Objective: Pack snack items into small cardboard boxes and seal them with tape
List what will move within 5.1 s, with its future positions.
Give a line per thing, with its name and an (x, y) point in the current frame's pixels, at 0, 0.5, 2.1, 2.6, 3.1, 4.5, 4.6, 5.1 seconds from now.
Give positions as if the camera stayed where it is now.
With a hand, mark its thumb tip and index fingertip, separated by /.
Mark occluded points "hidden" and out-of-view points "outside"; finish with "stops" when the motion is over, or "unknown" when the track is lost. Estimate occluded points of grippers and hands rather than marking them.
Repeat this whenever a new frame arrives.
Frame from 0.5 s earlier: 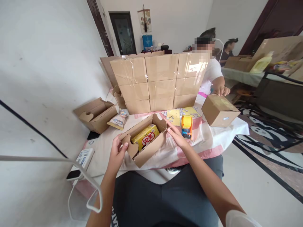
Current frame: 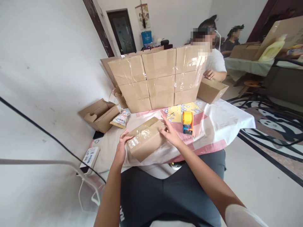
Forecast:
small cardboard box: (146, 139) (148, 129) (141, 125) (141, 125) (141, 125) (141, 125) (139, 124) (144, 122)
orange and blue tape dispenser with yellow tape: (187, 122) (185, 123) (210, 150) (188, 121) stops
strip of clear tape: hidden hidden (159, 152) (149, 144) (143, 151) (140, 122) (146, 121) (145, 118)
left hand: (119, 137)/(132, 137) (143, 135)/(146, 127) (126, 154)/(128, 154) (132, 142)/(133, 144) (135, 149)/(135, 155) (125, 127)/(120, 121) (129, 121)/(124, 111) (136, 123)/(135, 114)
right hand: (159, 128)/(160, 116) (186, 116)/(187, 116) (238, 139)/(218, 144) (170, 133)/(176, 121) (138, 162)/(138, 136) (145, 117)/(147, 121) (142, 114)/(144, 118) (147, 104)/(147, 92)

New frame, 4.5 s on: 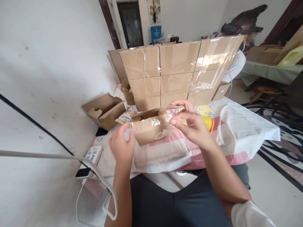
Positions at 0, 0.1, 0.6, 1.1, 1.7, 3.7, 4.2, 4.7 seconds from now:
small cardboard box: (151, 126) (150, 125) (155, 124) (152, 124) (153, 124) (232, 101) stops
small cardboard box: (105, 110) (105, 110) (105, 110) (105, 110) (105, 110) (105, 110) (105, 110) (109, 103)
strip of clear tape: (159, 126) (165, 125) (156, 118) (156, 118) (156, 118) hidden hidden hidden
left hand: (136, 129)/(130, 121) (140, 122)/(135, 109) (148, 124)/(146, 114) (155, 130)/(160, 125) (154, 128)/(159, 124) (184, 119)/(187, 105) unknown
right hand: (169, 122)/(168, 126) (164, 117)/(164, 122) (158, 103)/(159, 90) (201, 112)/(199, 110) (200, 111)/(199, 111) (238, 112)/(259, 107) (131, 112)/(129, 100) (115, 109)/(111, 108)

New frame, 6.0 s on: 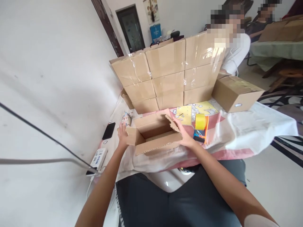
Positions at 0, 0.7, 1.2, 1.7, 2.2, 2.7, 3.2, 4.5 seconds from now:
small cardboard box: (154, 134) (151, 140) (153, 136) (154, 134) (162, 132) (167, 129) (165, 130) (164, 133)
white and blue snack bag: (125, 120) (146, 138) (159, 133) (161, 134) (162, 134) hidden hidden hidden
left hand: (134, 131)/(128, 124) (141, 131)/(142, 127) (156, 136)/(162, 128) (172, 136)/(173, 131) (153, 149)/(146, 135) (151, 130)/(153, 112) (176, 134)/(171, 128) (145, 152)/(146, 158)
right hand: (171, 143)/(172, 119) (167, 145)/(171, 119) (170, 147)/(172, 122) (171, 147)/(174, 121) (185, 123)/(176, 124) (194, 120)/(191, 110) (193, 124)/(193, 124) unknown

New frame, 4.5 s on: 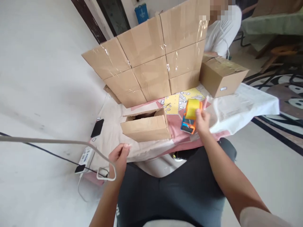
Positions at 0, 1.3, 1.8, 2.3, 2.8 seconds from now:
small cardboard box: (146, 125) (146, 125) (143, 123) (140, 122) (132, 124)
left hand: (125, 146)/(128, 152) (141, 129)/(140, 116) (157, 129)/(161, 123) (153, 130)/(155, 123) (143, 132)/(145, 124)

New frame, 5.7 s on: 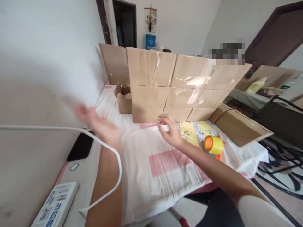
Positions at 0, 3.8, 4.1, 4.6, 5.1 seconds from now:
small cardboard box: (125, 100) (154, 148) (163, 157) (172, 164) (174, 164)
dark green snack pack: hidden (183, 148) (205, 175) stops
left hand: (117, 108)/(105, 91) (160, 141)/(160, 133) (132, 155)/(135, 142) (167, 194)/(142, 156) (164, 173)/(147, 150)
right hand: (160, 124)/(157, 122) (168, 170)/(177, 137) (192, 163)/(183, 144) (189, 147)/(180, 140) (232, 144)/(232, 144)

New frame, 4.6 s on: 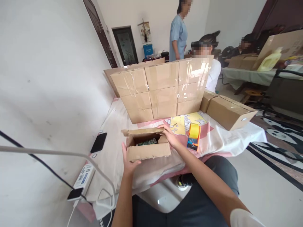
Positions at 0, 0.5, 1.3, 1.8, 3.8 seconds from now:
orange and blue tape dispenser with yellow tape: (194, 136) (194, 136) (192, 136) (193, 136) (188, 138)
left hand: (139, 160)/(127, 141) (139, 149)/(130, 137) (141, 145)/(140, 138) (138, 141)/(130, 130) (144, 153)/(143, 147)
right hand: (162, 132)/(157, 128) (202, 126)/(207, 127) (194, 129)/(195, 133) (194, 130)/(193, 133) (193, 128)/(194, 125)

